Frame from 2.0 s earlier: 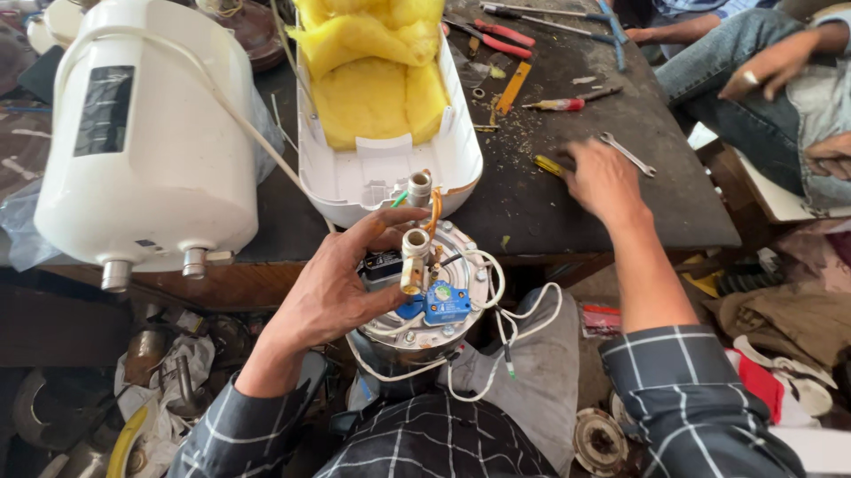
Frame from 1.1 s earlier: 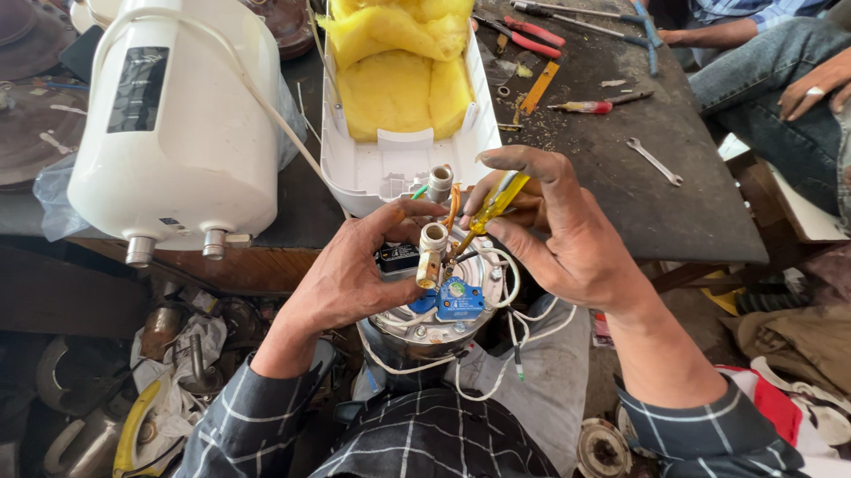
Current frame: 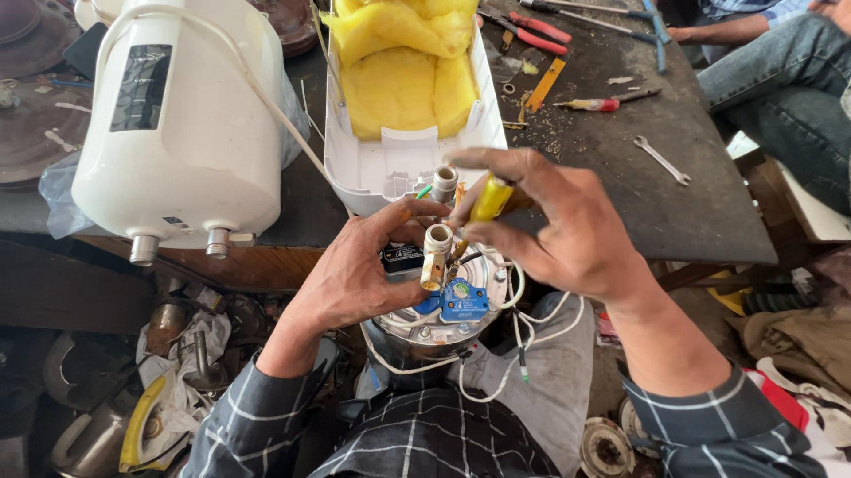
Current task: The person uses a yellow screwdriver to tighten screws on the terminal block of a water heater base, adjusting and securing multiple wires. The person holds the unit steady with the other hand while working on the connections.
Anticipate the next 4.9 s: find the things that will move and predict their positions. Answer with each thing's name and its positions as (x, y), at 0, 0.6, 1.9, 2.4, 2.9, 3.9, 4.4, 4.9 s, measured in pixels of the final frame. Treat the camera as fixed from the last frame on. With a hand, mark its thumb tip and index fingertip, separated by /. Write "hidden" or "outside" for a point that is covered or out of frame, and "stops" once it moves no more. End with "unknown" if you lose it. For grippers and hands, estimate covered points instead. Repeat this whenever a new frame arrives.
yellow screwdriver: (484, 210) (485, 208) (492, 208) (486, 215) (486, 216) (504, 257) (507, 261) (543, 219)
right hand: (463, 245)/(466, 159) (461, 236)/(457, 138) (462, 235)/(460, 157) (479, 241)/(470, 164) (473, 240)/(467, 164) (494, 271)/(492, 250) (485, 275)/(500, 266) (515, 233)/(555, 170)

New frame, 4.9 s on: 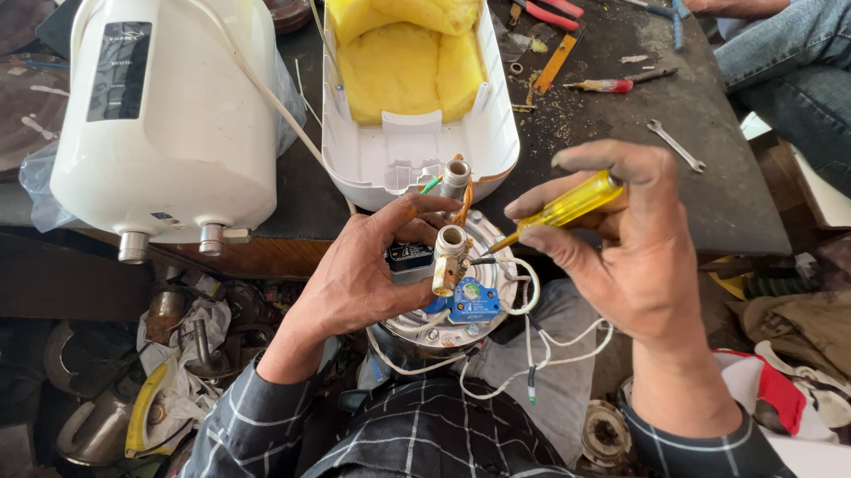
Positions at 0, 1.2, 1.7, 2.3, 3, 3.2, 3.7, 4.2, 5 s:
yellow screwdriver: (557, 214) (503, 226) (500, 211) (522, 213) (565, 203) (572, 209) (577, 204) (630, 184) (651, 235)
steel water heater tank with thermostats: (443, 292) (443, 295) (442, 295) (444, 291) (445, 281) (443, 277) (454, 274) (448, 266) (443, 261)
orange wire with yellow sleeve: (467, 203) (467, 203) (467, 203) (467, 203) (515, 201) (515, 196) (527, 194) (550, 177) (538, 157)
white wire with green indicator light: (535, 361) (535, 361) (535, 361) (535, 361) (535, 361) (535, 361) (535, 361) (535, 361) (598, 288)
left hand: (443, 286)/(456, 200) (445, 291)/(457, 205) (445, 286)/(451, 205) (440, 286)/(455, 204) (417, 265)/(447, 199) (418, 224)/(435, 185) (467, 200)/(469, 136) (498, 180)/(529, 151) (499, 167)/(531, 147)
right hand: (526, 228)/(572, 159) (488, 254)/(482, 183) (480, 240)/(473, 158) (494, 222)/(487, 203) (510, 231)/(502, 197) (515, 218)/(518, 198) (516, 210)/(522, 197) (566, 198)/(564, 185) (591, 241)/(591, 216)

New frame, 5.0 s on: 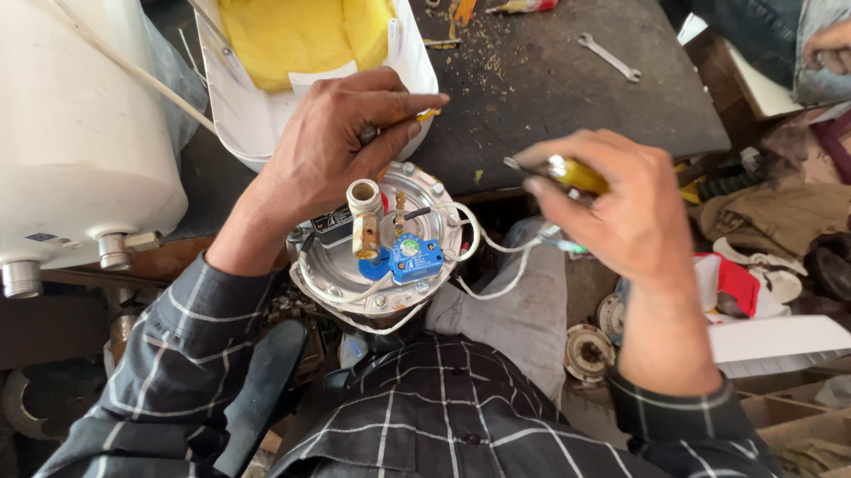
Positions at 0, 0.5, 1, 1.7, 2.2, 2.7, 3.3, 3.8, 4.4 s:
yellow screwdriver: (580, 175) (507, 168) (508, 169) (494, 171) (481, 156) (500, 162) (536, 97) (514, 108) (514, 108)
orange wire with yellow sleeve: (419, 117) (415, 163) (418, 166) (420, 165) (419, 157) (419, 155) (406, 159) hidden hidden
white wire with green indicator light: (532, 244) (507, 255) (508, 258) (501, 254) (501, 245) (503, 246) (500, 221) (503, 236) (504, 226)
left hand: (414, 130)/(443, 100) (418, 176)/(429, 160) (422, 179)/(438, 158) (415, 171)/(419, 161) (411, 161)/(410, 160) (423, 164)/(429, 143) (424, 164)/(421, 153) (427, 161)/(425, 139) (420, 167)/(420, 141)
right hand: (529, 190)/(524, 163) (457, 182)/(459, 156) (455, 190)/(460, 162) (449, 179)/(458, 158) (441, 169)/(451, 144) (460, 170)/(460, 150) (522, 104)/(519, 74) (456, 190)/(451, 177) (412, 215)/(400, 196)

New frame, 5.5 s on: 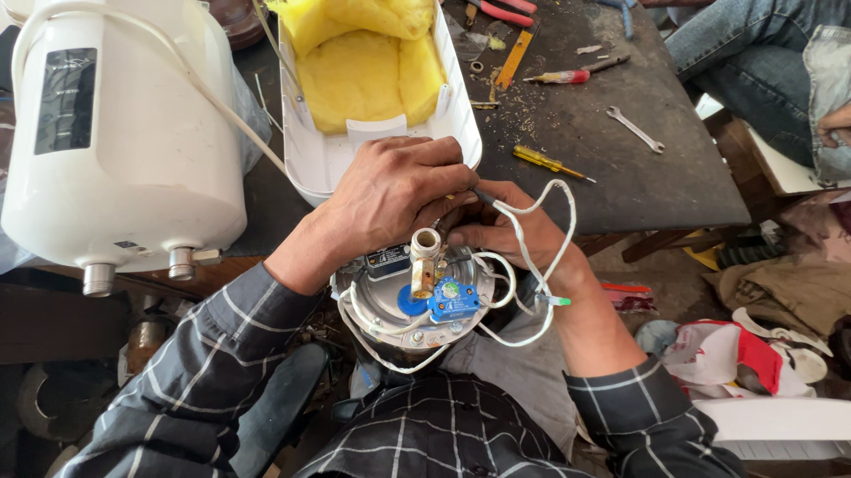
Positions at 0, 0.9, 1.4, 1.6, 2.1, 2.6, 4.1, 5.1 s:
white wire with green indicator light: (544, 264) (544, 265) (544, 263) (546, 264) (544, 264) (543, 267) (532, 290) (531, 292)
left hand: (465, 205)/(463, 188) (461, 209)/(456, 189) (465, 204)/(458, 189) (465, 206)/(457, 188) (467, 206)/(457, 190) (465, 207)/(461, 188) (471, 221)/(498, 112) (467, 211)/(491, 105)
right hand: (453, 240)/(438, 202) (439, 255)/(430, 213) (450, 241)/(435, 210) (445, 249)/(431, 205) (451, 239)/(435, 201) (448, 248)/(433, 209) (473, 201)/(473, 178) (478, 226)/(459, 172)

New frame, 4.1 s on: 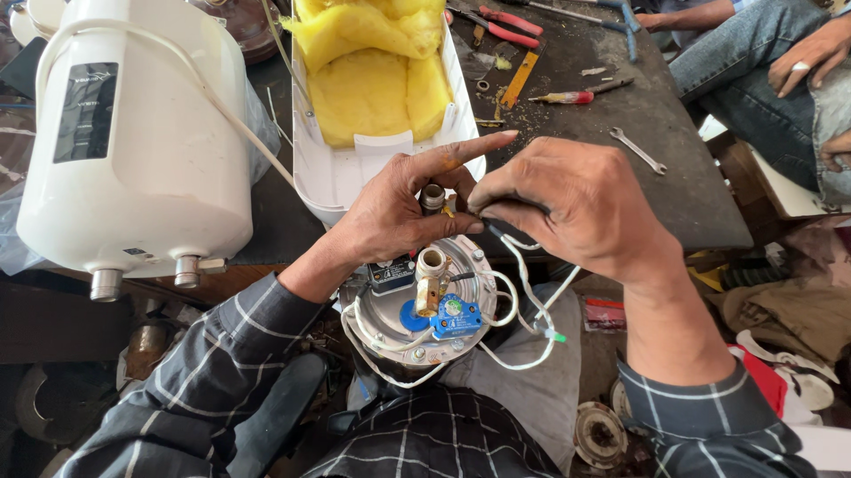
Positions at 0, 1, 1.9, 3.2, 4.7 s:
orange wire with yellow sleeve: (451, 204) (447, 206) (464, 211) (463, 208) (437, 237)
left hand: (480, 234)/(508, 131) (476, 225)/(502, 124) (472, 227)/(466, 212) (465, 224)/(464, 205) (411, 244)/(474, 173)
right hand: (482, 215)/(483, 194) (487, 239)/(470, 187) (499, 225)/(503, 173) (487, 217)/(496, 191) (472, 251)/(476, 240)

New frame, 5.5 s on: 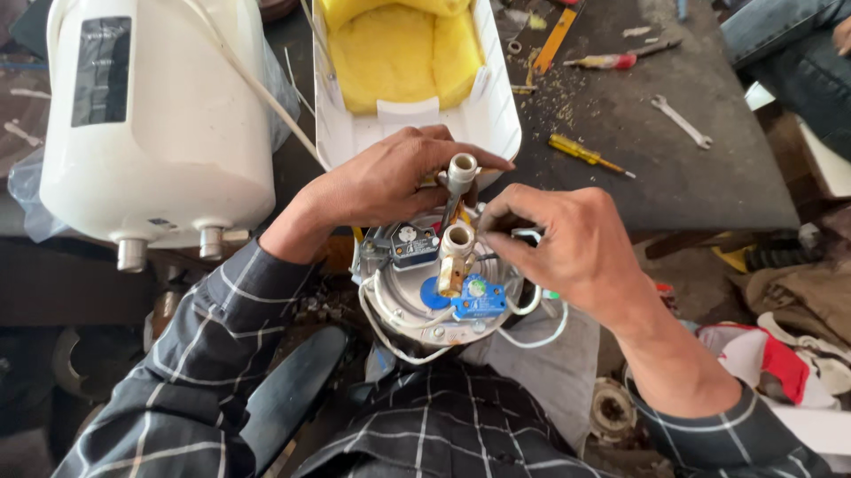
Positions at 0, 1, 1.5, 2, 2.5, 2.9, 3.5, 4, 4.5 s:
yellow screwdriver: (588, 155) (588, 155) (588, 155) (588, 155) (588, 155) (588, 155) (588, 155) (582, 156) (621, 143)
steel water heater tank with thermostats: (436, 281) (442, 279) (445, 283) (449, 284) (454, 286) (455, 282) stops
orange wire with yellow sleeve: (464, 216) (467, 215) (470, 222) (473, 228) (482, 231) (477, 224) (487, 222) stops
white wire with green indicator light: (549, 296) (552, 308) (559, 312) (564, 310) (566, 319) (564, 320) (561, 313) (559, 286) (559, 286)
left hand: (449, 199)/(501, 160) (477, 205)/(518, 174) (475, 206)/(519, 180) (463, 202)/(512, 174) (478, 205)/(531, 178) (475, 204)/(525, 173) (475, 206)/(528, 175) (475, 210)/(523, 178) (480, 211)/(522, 174)
right hand: (482, 246)/(486, 225) (487, 249)/(484, 208) (485, 240)/(480, 212) (491, 243)/(491, 213) (499, 250)/(501, 224) (498, 252)/(495, 226) (499, 237)/(509, 230) (580, 159)/(585, 140) (599, 158)/(657, 76)

